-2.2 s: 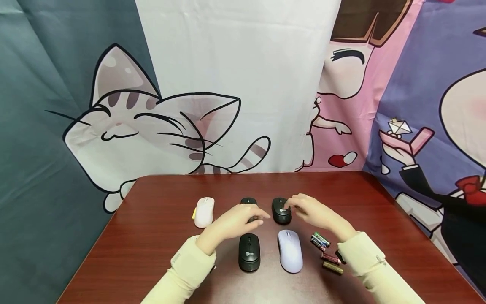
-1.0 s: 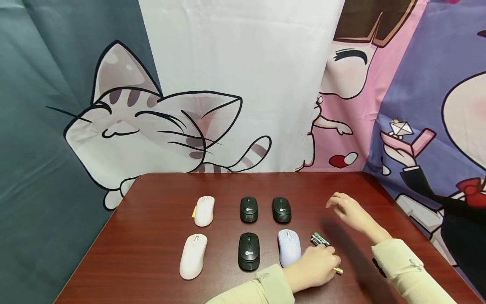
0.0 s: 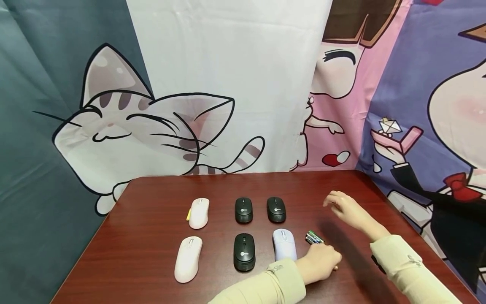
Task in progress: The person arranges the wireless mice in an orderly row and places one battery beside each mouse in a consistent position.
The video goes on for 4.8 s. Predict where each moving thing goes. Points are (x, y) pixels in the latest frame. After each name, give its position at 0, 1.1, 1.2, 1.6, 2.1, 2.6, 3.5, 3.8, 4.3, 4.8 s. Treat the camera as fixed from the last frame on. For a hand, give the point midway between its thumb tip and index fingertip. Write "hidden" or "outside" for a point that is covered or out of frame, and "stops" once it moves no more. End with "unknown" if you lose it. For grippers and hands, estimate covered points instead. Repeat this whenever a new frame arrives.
gold battery: (335, 268) (317, 251) (310, 247) (282, 228) (248, 214) (233, 206) (228, 203) hidden hidden hidden
left hand: (336, 269) (319, 258) (313, 253) (284, 230) (250, 215) (234, 207) (229, 205) (232, 204) (232, 206) (233, 208)
right hand: (329, 207) (312, 206) (309, 206) (294, 206) (271, 203) (246, 201) (238, 209) stops

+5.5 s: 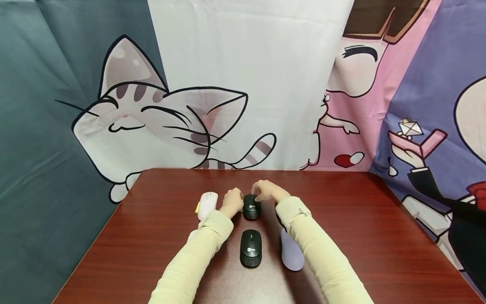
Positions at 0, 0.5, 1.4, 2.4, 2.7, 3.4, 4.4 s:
red battery: (335, 260) (335, 260) (335, 260) (335, 260) hidden hidden (321, 234)
left hand: (241, 203) (256, 197) (308, 232) (341, 267) (343, 270) (347, 265) (322, 238)
right hand: (255, 198) (271, 184) (298, 184) (327, 199) (331, 203) (332, 201) (317, 203)

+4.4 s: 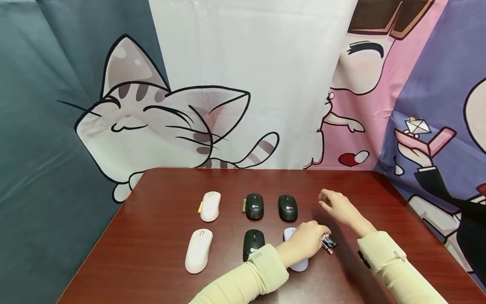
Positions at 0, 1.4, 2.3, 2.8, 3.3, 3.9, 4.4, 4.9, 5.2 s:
red battery: (326, 236) (274, 206) (279, 199) hidden hidden hidden hidden (278, 210) (278, 209)
left hand: (326, 239) (275, 211) (277, 202) (277, 203) (278, 202) (280, 203) (280, 203) (279, 201) (280, 198)
right hand: (321, 203) (285, 207) (287, 207) (287, 207) (287, 207) (287, 207) (286, 208) (288, 203) (297, 196)

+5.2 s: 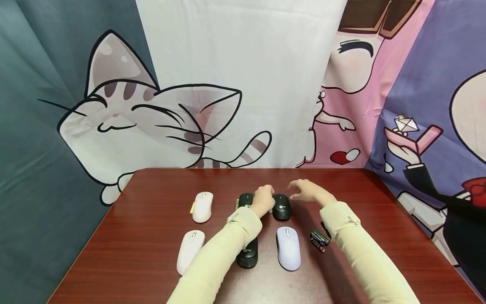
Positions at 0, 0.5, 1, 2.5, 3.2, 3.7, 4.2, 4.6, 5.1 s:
black and silver battery: (317, 245) (317, 245) (317, 245) (322, 250) (319, 241) (283, 226) (226, 220) (188, 227) (174, 231)
left hand: (272, 197) (291, 203) (309, 234) (321, 252) (318, 245) (284, 230) (226, 226) (187, 230) (173, 233)
right hand: (290, 195) (309, 188) (324, 197) (333, 208) (325, 206) (309, 206) (284, 207) (266, 210) (237, 216)

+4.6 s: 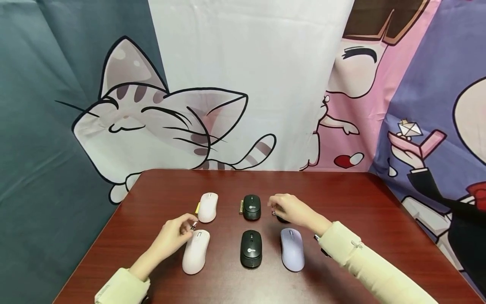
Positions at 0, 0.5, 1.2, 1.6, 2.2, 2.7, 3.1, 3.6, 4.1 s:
black and silver battery: (194, 225) (180, 230) (178, 238) (179, 239) (180, 241) (181, 243) (182, 247) stops
left hand: (193, 229) (179, 232) (178, 242) (178, 243) (181, 245) stops
right hand: (270, 210) (242, 216) (199, 244) (190, 248) stops

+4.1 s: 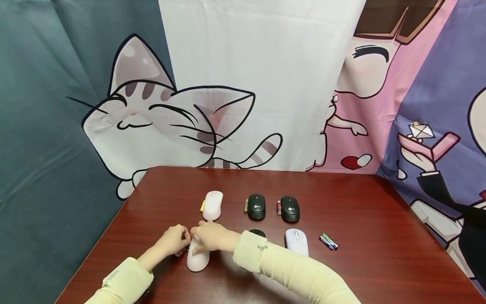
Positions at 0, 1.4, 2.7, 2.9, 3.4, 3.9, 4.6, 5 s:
blue and silver battery: (327, 243) (327, 243) (327, 243) (327, 243) (327, 243) (327, 243) (327, 243) (337, 247)
left hand: (187, 245) (208, 216) (290, 230) (303, 229) (326, 241) (329, 247) stops
right hand: (193, 249) (253, 210) (307, 198) (315, 197) (327, 197) (330, 203) (338, 205) (336, 205)

